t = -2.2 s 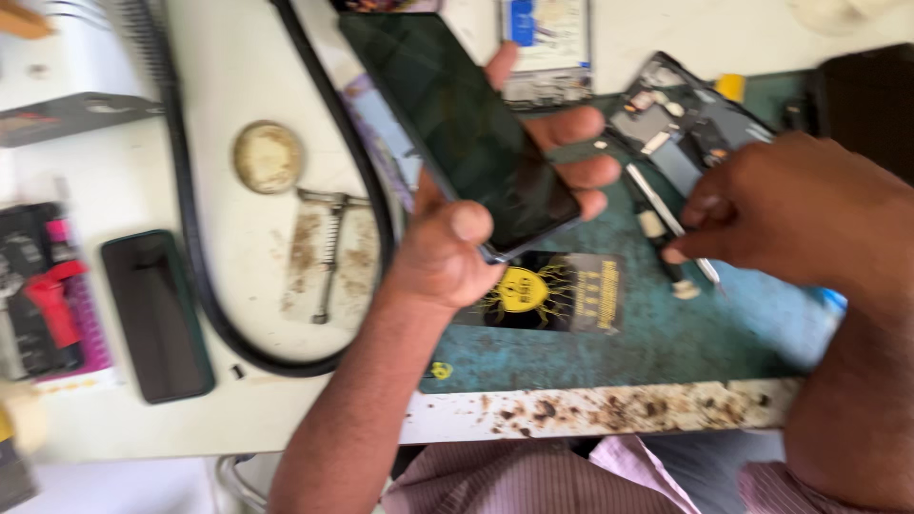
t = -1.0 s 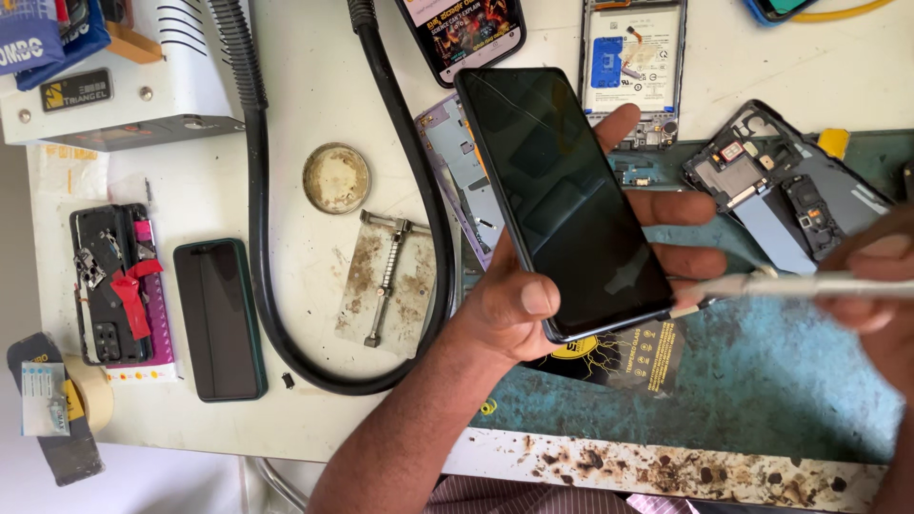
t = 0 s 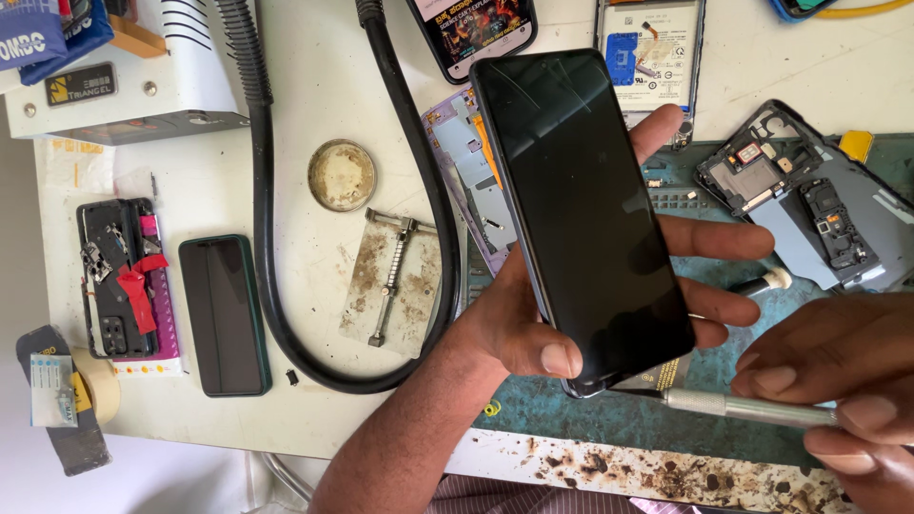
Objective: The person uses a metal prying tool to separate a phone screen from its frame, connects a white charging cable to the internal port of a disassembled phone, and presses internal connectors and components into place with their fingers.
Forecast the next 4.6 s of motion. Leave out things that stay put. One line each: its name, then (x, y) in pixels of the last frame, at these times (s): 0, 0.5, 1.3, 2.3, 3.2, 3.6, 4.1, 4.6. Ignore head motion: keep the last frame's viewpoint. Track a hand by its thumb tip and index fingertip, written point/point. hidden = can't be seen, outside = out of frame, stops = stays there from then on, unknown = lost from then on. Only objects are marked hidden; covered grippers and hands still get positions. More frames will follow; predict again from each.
black smartphone with scratched screen: (583, 218) (588, 230) (562, 219) (583, 230) (549, 203) (558, 206) (546, 197) (517, 177)
silver metal prying knife: (771, 411) (776, 422) (714, 457) (731, 466) (728, 450) (732, 455) (738, 455) (693, 434)
left hand: (574, 358)/(651, 122) (578, 382)/(664, 136) (556, 362)/(643, 120) (570, 394)/(676, 127) (568, 330)/(600, 112) (576, 340)/(619, 104) (611, 344)/(600, 104) (599, 304)/(555, 82)
right hand: (803, 429)/(840, 410) (803, 429)/(839, 406) (760, 480)/(748, 438) (770, 491)/(823, 466) (726, 474)/(762, 451) (734, 469)/(766, 441) (746, 471)/(775, 442) (748, 483)/(771, 454)

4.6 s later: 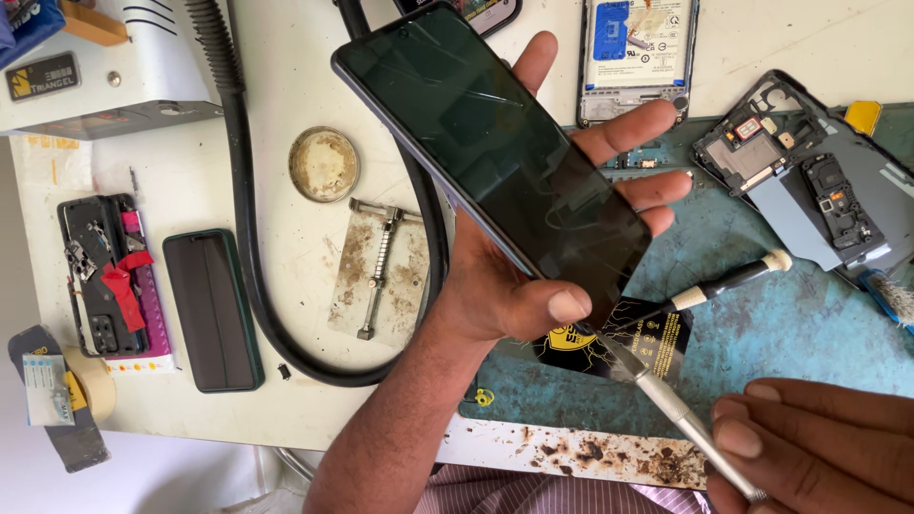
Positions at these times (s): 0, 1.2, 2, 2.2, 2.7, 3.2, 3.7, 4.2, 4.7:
black smartphone with scratched screen: (496, 160) (501, 195) (521, 199) (522, 201) (525, 201) (544, 194) (563, 173) (553, 168) (550, 184)
silver metal prying knife: (693, 424) hidden (764, 429) (753, 419) (749, 415) (761, 407) (759, 392) (734, 416) (748, 434)
left hand: (584, 298)/(537, 51) (540, 382)/(591, 67) (554, 369)/(608, 74) (559, 371)/(611, 75) (555, 375)/(614, 74) (571, 379)/(634, 85) (577, 335)/(637, 95) (558, 307)/(611, 99) (538, 340)/(634, 97)

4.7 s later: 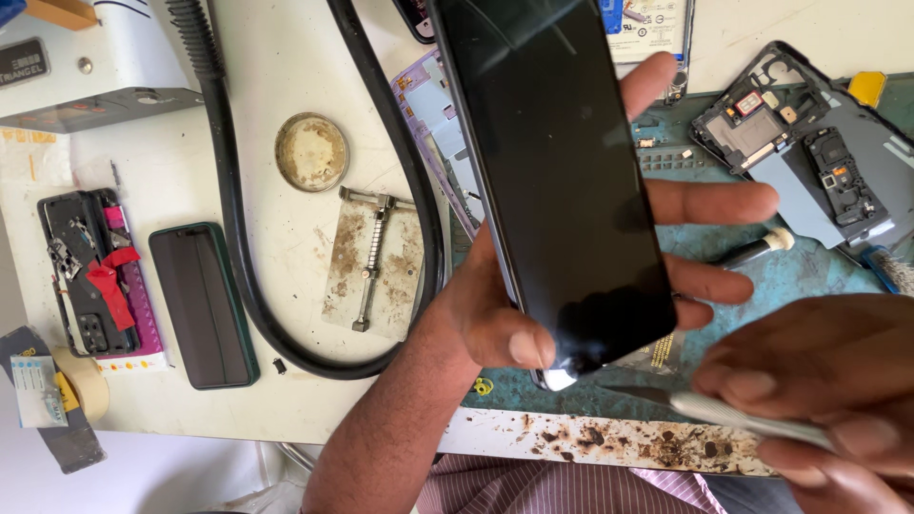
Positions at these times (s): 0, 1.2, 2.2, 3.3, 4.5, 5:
black smartphone with scratched screen: (551, 164) (564, 176) (584, 174) (569, 181) (551, 156) (543, 172)
silver metal prying knife: (757, 423) (758, 434) (782, 403) (755, 429) (739, 435) (788, 428)
left hand: (540, 336)/(641, 67) (556, 366)/(662, 80) (591, 385)/(680, 89) (566, 370)/(671, 81) (537, 300)/(626, 66) (500, 356)/(575, 227)
right hand: (770, 419)/(773, 396) (769, 437)/(800, 419) (770, 415)/(812, 378) (737, 414)/(747, 397) (727, 412)/(752, 389) (747, 397)/(785, 367)

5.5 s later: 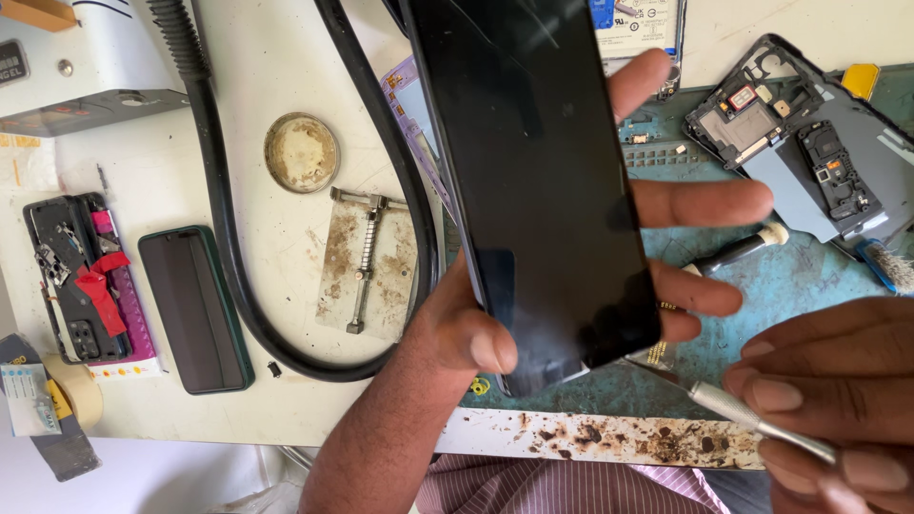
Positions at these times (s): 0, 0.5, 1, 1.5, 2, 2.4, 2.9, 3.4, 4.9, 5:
black smartphone with scratched screen: (531, 168) (513, 145) (515, 145) (520, 149) (515, 152) (516, 158) (514, 155) (514, 155) (486, 160) (483, 161)
silver metal prying knife: (764, 425) (728, 401) (732, 400) (713, 402) (717, 398) (710, 397) (700, 383) (703, 378) (767, 347) (764, 346)
left hand: (477, 344)/(597, 123) (469, 264)/(584, 70) (473, 266)/(590, 65) (469, 258)/(578, 74) (471, 264)/(577, 71) (467, 258)/(572, 79) (465, 239)/(566, 81) (466, 233)/(565, 79) (529, 296)/(498, 90) (532, 297)/(497, 87)
right hand: (720, 401)/(761, 375) (701, 407)/(747, 381) (697, 409)/(755, 386) (690, 414)/(754, 389) (677, 409)/(733, 400) (672, 409)/(713, 408) (672, 387)/(678, 367) (669, 386)/(689, 389) (698, 335)/(761, 326) (699, 337)/(758, 325)

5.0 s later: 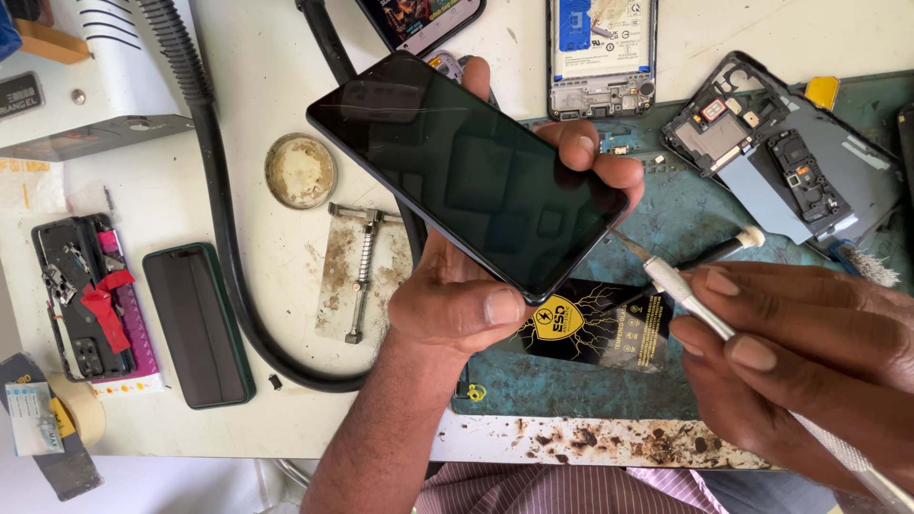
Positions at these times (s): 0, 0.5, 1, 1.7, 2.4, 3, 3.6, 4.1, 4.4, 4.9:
black smartphone with scratched screen: (468, 174) (485, 167) (489, 162) (492, 157) (518, 154) (526, 169) (540, 177) (539, 157) (509, 147) (520, 164)
silver metal prying knife: (743, 346) (730, 346) (677, 339) (661, 341) (755, 390) (752, 404) (764, 387) (754, 368) (718, 388) (777, 396)
left hand: (518, 301)/(480, 105) (512, 287)/(504, 90) (494, 269)/(566, 140) (479, 260)/(561, 126) (474, 323)/(600, 165) (474, 353)/(564, 175) (487, 375)/(556, 238) (504, 332)/(632, 189) (487, 312)/(604, 157) (471, 349)/(556, 215)
right hand: (684, 340)/(733, 324) (684, 344)/(716, 332) (654, 362)/(670, 357) (636, 366)/(657, 360) (756, 403)/(770, 379) (760, 415)/(761, 401) (771, 390)/(783, 372) (742, 383)/(779, 375) (716, 384)/(744, 378) (738, 375)/(772, 359)

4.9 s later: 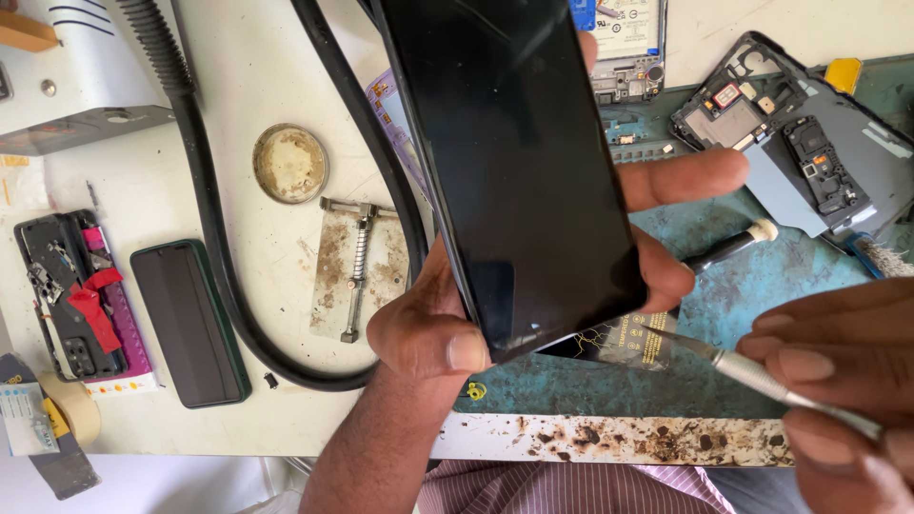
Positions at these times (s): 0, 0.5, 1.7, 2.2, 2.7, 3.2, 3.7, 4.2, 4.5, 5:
black smartphone with scratched screen: (514, 154) (516, 171) (488, 155) (489, 151) (436, 120) (464, 125) (460, 116) (448, 110) (475, 136) (514, 143)
silver metal prying knife: (785, 395) (777, 388) (742, 391) (752, 417) (813, 135) (681, 220) (669, 210) outside outside (854, 28)
small red rubber band: hidden hidden hidden hidden hidden hidden (587, 223) outside outside outside
left hand: (464, 351)/(553, 207) (477, 390)/(522, 228) (454, 330)/(594, 120) (447, 336)/(587, 110) (464, 305)/(538, 63) (460, 279)/(565, 167) (358, 144)/(523, 115) (366, 137)/(525, 88) (395, 170)/(530, 83) (520, 166)/(537, 88)
right hand: (744, 373)/(781, 358) (740, 361)/(774, 341) (735, 364)/(769, 329) (736, 355)/(772, 310) (728, 184)/(768, 107) (702, 249)/(685, 212) (711, 226)/(706, 192) outside outside outside

